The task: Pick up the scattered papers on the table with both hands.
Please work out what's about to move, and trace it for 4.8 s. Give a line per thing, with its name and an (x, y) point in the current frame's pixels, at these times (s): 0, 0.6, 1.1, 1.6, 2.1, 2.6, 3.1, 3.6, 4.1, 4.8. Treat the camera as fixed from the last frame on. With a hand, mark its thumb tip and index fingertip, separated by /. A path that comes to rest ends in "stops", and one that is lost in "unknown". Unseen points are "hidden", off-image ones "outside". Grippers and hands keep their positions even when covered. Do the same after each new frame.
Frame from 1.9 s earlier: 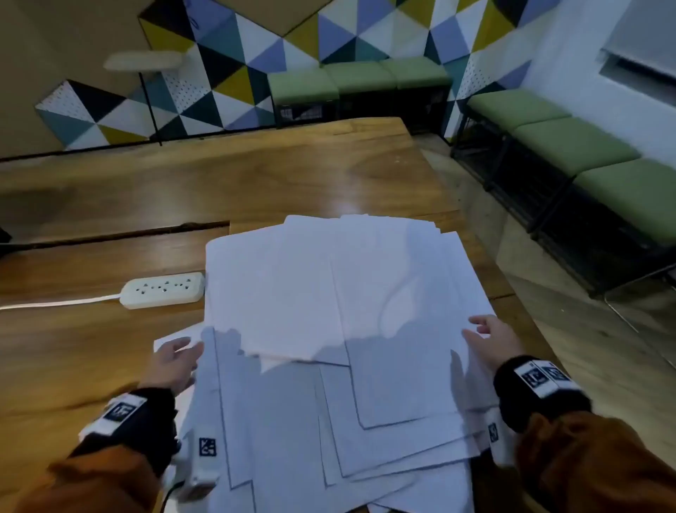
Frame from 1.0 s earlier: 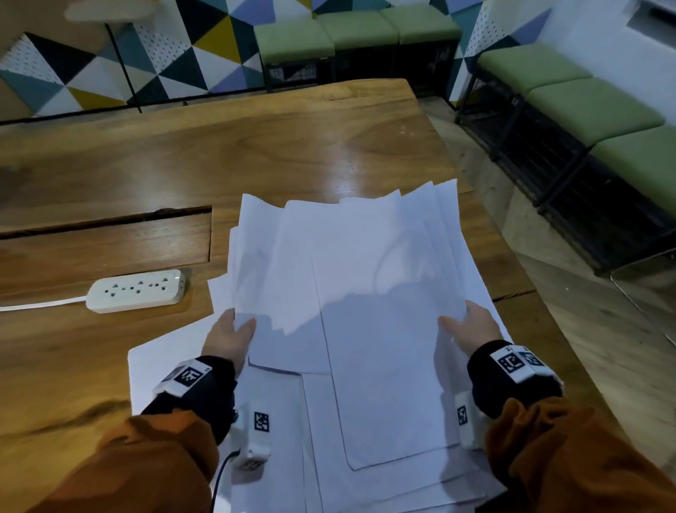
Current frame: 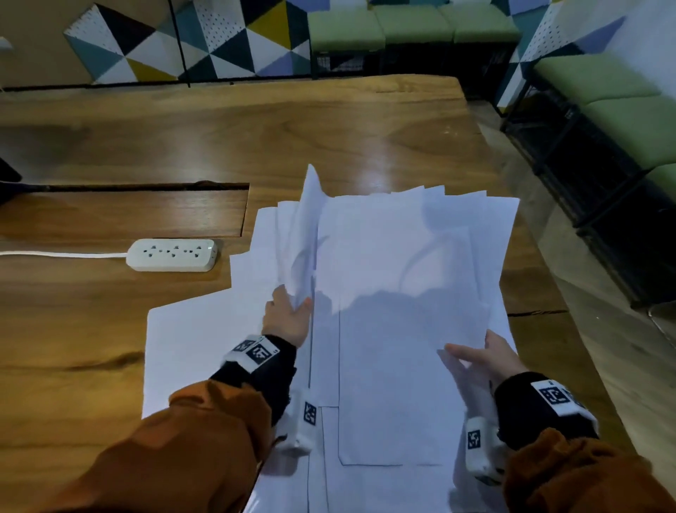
stack of white papers: (386, 338) (399, 330) (387, 344) (386, 340) (382, 340) (382, 346) (383, 347) (387, 347) (386, 335) (371, 345)
left hand: (308, 298)/(282, 287) (324, 307)/(313, 297) (260, 311)/(222, 289) (227, 343)/(170, 314) (257, 313)/(261, 319) (317, 329)/(313, 317) (320, 324)/(306, 314) (317, 331)/(310, 309) (300, 330)/(305, 319) (288, 284)/(276, 304)
right hand: (444, 349)/(449, 332) (451, 351)/(468, 352) (455, 356)/(452, 349) (467, 366)/(452, 345) (467, 373)/(449, 356) (428, 362)/(431, 341) (487, 344)/(510, 340) (485, 350)/(488, 344) (479, 360)/(470, 353) (427, 359)/(426, 341)

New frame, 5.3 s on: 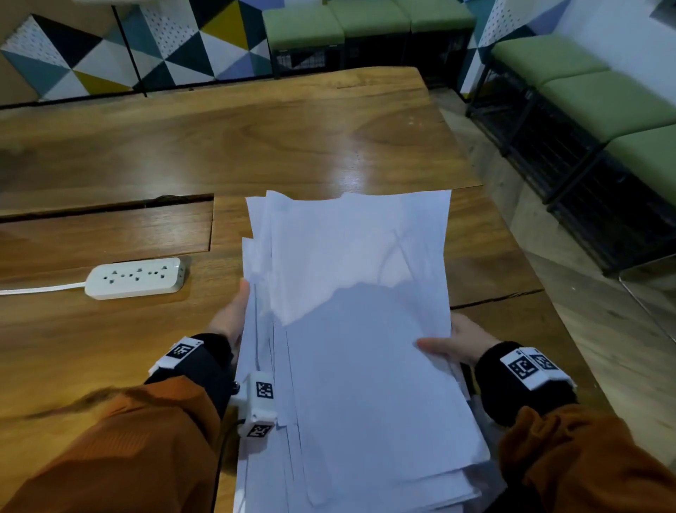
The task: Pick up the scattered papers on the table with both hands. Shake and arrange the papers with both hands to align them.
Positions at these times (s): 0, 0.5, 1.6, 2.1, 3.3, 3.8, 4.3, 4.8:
stack of white papers: (357, 344) (362, 306) (435, 228) (406, 230) (385, 274) (393, 271) (392, 291) (380, 298)
left hand: (254, 277)/(271, 305) (284, 310)/(285, 294) (304, 351)/(291, 335) (312, 344)/(285, 322) (302, 326)/(273, 286) (278, 312)/(253, 276) (288, 326)/(246, 291) (293, 394)/(271, 320)
right hand: (416, 344)/(413, 326) (417, 323)/(413, 299) (508, 374)/(517, 307) (488, 334)/(529, 255) (474, 331)/(475, 318) (488, 352)/(497, 309) (489, 351)/(489, 312) (463, 378)/(469, 384)

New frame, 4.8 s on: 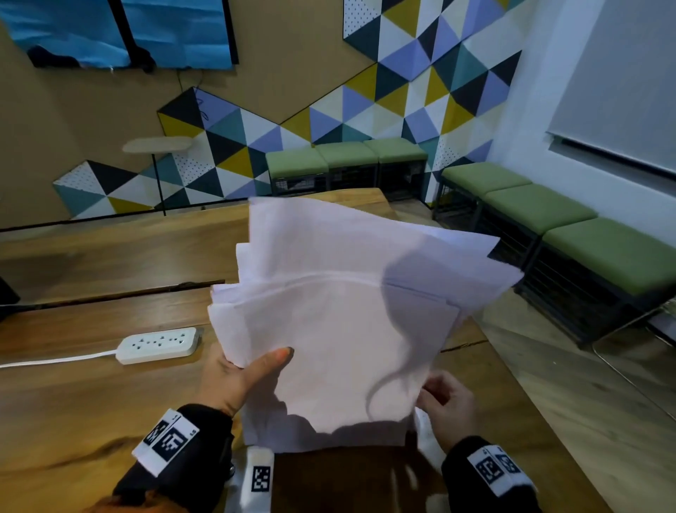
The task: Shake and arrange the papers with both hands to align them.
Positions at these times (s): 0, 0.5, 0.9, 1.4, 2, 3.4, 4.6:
stack of white papers: (343, 323) (339, 322) (341, 304) (344, 328) (366, 328) (367, 342) (351, 339)
left hand: (288, 363)/(275, 329) (287, 374)/(274, 329) (293, 341)/(273, 319) (296, 345)/(265, 297) (251, 336)/(251, 320) (319, 362)/(294, 291) (315, 342)/(292, 307)
right hand: (415, 395)/(415, 392) (444, 330)/(411, 312) (398, 335)/(402, 319) (409, 330)/(425, 278) (441, 312)/(441, 299) (435, 317)/(435, 307) (425, 318)/(470, 240)

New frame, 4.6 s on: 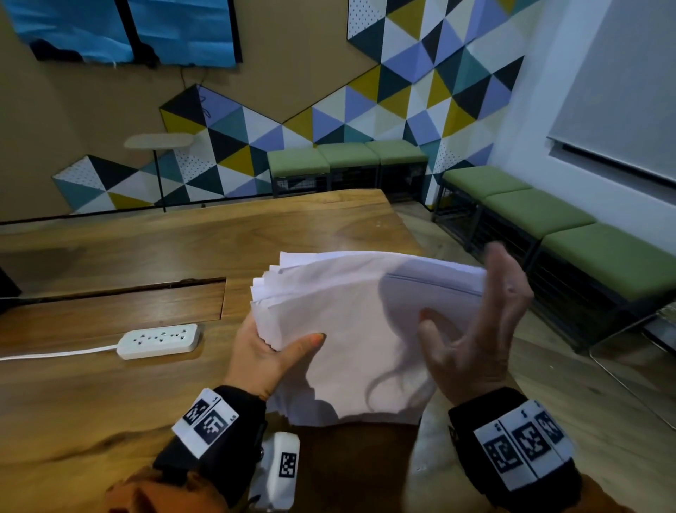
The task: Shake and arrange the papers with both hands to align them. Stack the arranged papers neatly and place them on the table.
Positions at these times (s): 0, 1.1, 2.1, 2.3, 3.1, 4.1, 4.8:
stack of white papers: (357, 336) (347, 343) (359, 333) (361, 333) (355, 334) (351, 348) (342, 388)
left hand: (320, 339)/(298, 304) (296, 323)/(289, 309) (326, 347)/(301, 311) (323, 341)/(296, 307) (309, 353)/(304, 359) (266, 379)/(262, 365) (271, 399)/(257, 369)
right hand: (431, 317)/(478, 241) (398, 304)/(472, 221) (391, 347)/(409, 334) (393, 342)/(411, 329) (389, 354)/(404, 349) (432, 370)/(436, 360) (466, 323)/(456, 326)

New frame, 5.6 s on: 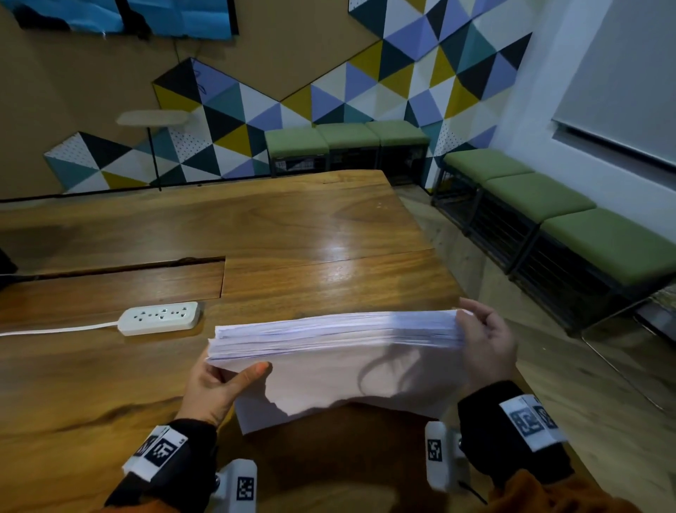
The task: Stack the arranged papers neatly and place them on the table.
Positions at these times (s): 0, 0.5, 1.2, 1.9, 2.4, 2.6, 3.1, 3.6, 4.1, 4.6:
stack of white papers: (340, 362) (345, 357) (348, 365) (349, 359) (342, 332) (341, 350) (344, 361) (338, 356) (342, 345) (344, 351)
left hand: (270, 376)/(258, 339) (260, 363)/(257, 340) (229, 313)/(224, 311) (289, 371)/(261, 311) (256, 333)/(254, 339) (260, 357)/(253, 347) (259, 367)/(210, 323) (233, 348)/(223, 305) (255, 338)/(261, 326) (255, 362)/(252, 357)
right hand: (462, 309)/(461, 298) (427, 373)/(436, 316) (463, 321)/(468, 302) (492, 294)/(472, 302) (433, 332)/(441, 317) (430, 352)/(437, 326) (447, 362)/(489, 310) (440, 348)/(437, 306) (432, 335)/(430, 323) (427, 370)/(438, 342)

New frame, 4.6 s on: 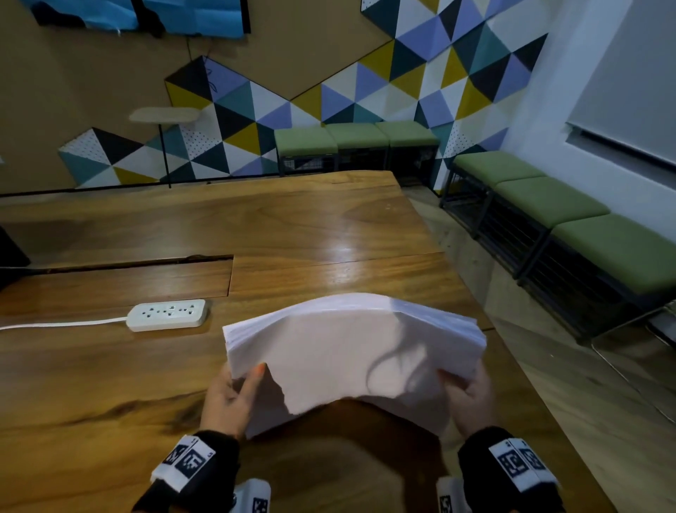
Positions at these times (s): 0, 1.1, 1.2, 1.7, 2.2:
stack of white papers: (352, 354) (356, 324) (351, 324) (349, 326) (344, 367)
left hand: (262, 363)/(258, 358) (290, 331)/(287, 309) (292, 336)/(285, 315) (286, 353)/(286, 339) (292, 391)/(288, 383)
right hand: (435, 377)/(447, 348) (411, 337)/(415, 319) (403, 349)/(409, 323) (403, 364)/(405, 343) (400, 396)/(399, 383)

